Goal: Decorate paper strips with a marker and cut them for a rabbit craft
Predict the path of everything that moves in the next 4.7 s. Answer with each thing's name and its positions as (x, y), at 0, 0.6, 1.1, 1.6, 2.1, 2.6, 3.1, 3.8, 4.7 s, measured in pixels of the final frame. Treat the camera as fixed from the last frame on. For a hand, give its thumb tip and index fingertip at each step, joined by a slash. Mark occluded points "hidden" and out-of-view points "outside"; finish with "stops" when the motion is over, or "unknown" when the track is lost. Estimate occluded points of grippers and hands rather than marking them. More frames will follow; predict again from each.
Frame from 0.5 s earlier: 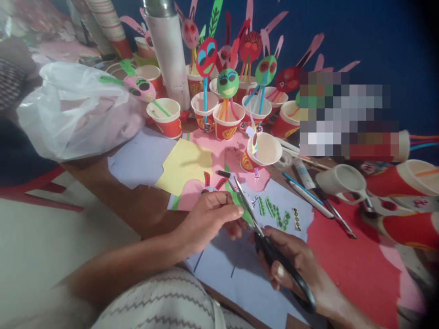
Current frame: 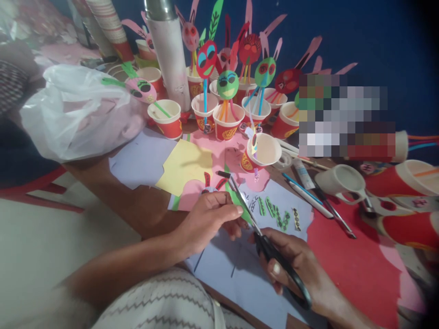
black-handled scissors: (261, 239) (260, 238) (278, 245) (289, 243) (287, 241) (324, 210) (318, 213) (322, 214) (286, 222)
green paper strip: (237, 203) (238, 203) (241, 254) (250, 284) (254, 276) (273, 222) (274, 223) (267, 217) (275, 184)
left hand: (246, 210)/(244, 217) (244, 209)/(242, 216) (240, 262)/(240, 268) (244, 290)/(239, 286) (247, 285)/(241, 280) (271, 203)/(260, 220) (285, 231)/(272, 226) (277, 224)/(271, 227) (289, 189)/(290, 191)
right hand: (267, 264)/(247, 253) (260, 261)/(242, 248) (285, 304)/(257, 236) (265, 263)/(267, 238) (264, 256)/(268, 233) (296, 216)/(301, 205) (286, 222)/(298, 207) (292, 220)/(299, 206) (288, 246)/(277, 217)

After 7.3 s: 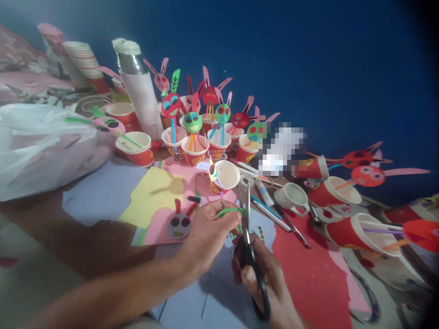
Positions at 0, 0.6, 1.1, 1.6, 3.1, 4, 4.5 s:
black-handled scissors: (248, 245) (246, 244) (256, 243) (274, 243) (247, 273) (325, 256) (315, 252)
green paper strip: (230, 210) (229, 210) (229, 215) (216, 253) (208, 273) hidden hidden
left hand: (240, 217)/(241, 220) (240, 217)/(240, 218) (238, 219)/(240, 223) (224, 265)/(224, 269) (228, 237)/(233, 234) (222, 268)/(223, 272) (221, 261)/(230, 259)
right hand: (240, 266)/(239, 239) (240, 268)/(236, 248) (252, 269)/(243, 246) (273, 268)/(253, 241) (288, 300)/(231, 303) (317, 259)/(287, 280) (349, 284)/(285, 273)

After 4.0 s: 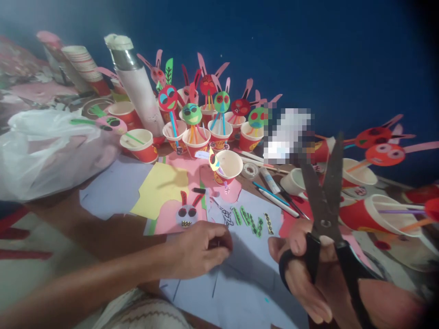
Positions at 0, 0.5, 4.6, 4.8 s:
black-handled scissors: (328, 234) (318, 231) hidden (285, 246)
left hand: (228, 252)/(229, 256) (228, 247)/(237, 244) (192, 244)/(193, 241) (204, 248)/(204, 249)
right hand: (320, 236)/(291, 259) (352, 258)/(288, 253) unknown

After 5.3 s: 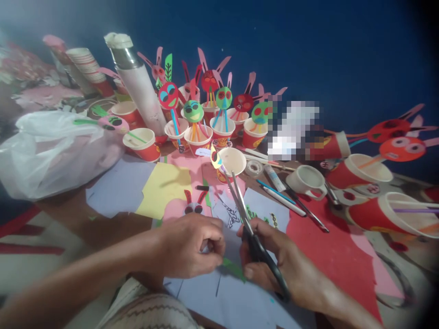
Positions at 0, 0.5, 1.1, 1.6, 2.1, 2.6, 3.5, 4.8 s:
black-handled scissors: (252, 238) (264, 228) (271, 218) (244, 231) (248, 232) (249, 233) (249, 235) (248, 236)
green paper strip: (234, 270) (240, 246) (238, 214) (226, 190) (235, 197) (235, 197) (233, 194) (232, 200)
left hand: (214, 257)/(216, 263) (230, 226)/(230, 234) (240, 220)/(231, 225) (224, 195)/(222, 201) (231, 206)/(231, 208) (232, 207)/(230, 210) (232, 204)/(230, 210) (228, 202)/(226, 208)
right hand: (242, 271)/(244, 244) (246, 257)/(250, 235) (253, 234)/(255, 220) (247, 267)/(238, 233) (254, 268)/(240, 232) (249, 265)/(238, 236) (248, 263)/(241, 243) (244, 268)/(238, 249)

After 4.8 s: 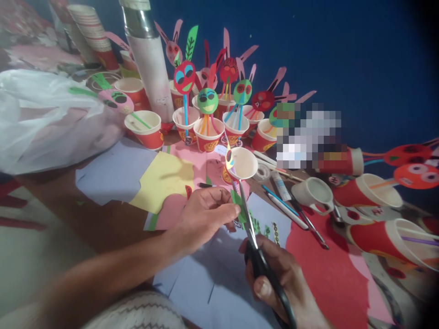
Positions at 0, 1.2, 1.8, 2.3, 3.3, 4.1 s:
green paper strip: (239, 205) (237, 212) (238, 216) (238, 217) (234, 216) (232, 225)
left hand: (239, 208)/(235, 215) (233, 203)/(230, 211) (235, 205)/(229, 215) (236, 205)/(228, 214) (233, 206)/(227, 214) (233, 215)/(225, 221)
right hand: (251, 287)/(241, 259) (249, 286)/(239, 259) (254, 284)/(240, 259) (253, 281)/(240, 258) stops

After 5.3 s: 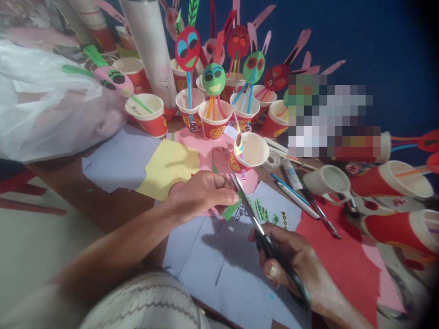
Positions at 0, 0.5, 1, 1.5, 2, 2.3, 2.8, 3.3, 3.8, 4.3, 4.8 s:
black-handled scissors: (263, 238) (263, 238) (263, 237) (295, 225) (294, 227) (325, 221) (305, 225) (271, 232) (261, 233) (261, 236) (262, 237)
green paper strip: (231, 209) (227, 203) (225, 199) (251, 243) (250, 235) (269, 218) (256, 213) (234, 189) stops
left hand: (239, 198)/(230, 203) (235, 195)/(229, 200) (234, 196)/(231, 199) (244, 239)/(241, 243) (253, 211)/(252, 228) (263, 222)/(260, 225) (264, 224)/(258, 227) (239, 199)/(236, 199) (237, 201)/(238, 201) (236, 204)/(238, 204) (239, 202)/(238, 205)
right hand: (262, 265)/(249, 245) (263, 265)/(250, 246) (259, 264)/(250, 246) (272, 248)/(274, 224) (265, 237)/(273, 221) (283, 225)/(296, 213) (268, 228)/(282, 216) (266, 265)/(262, 241) (259, 267)/(262, 252) (257, 261)/(266, 254) (257, 261)/(261, 251)

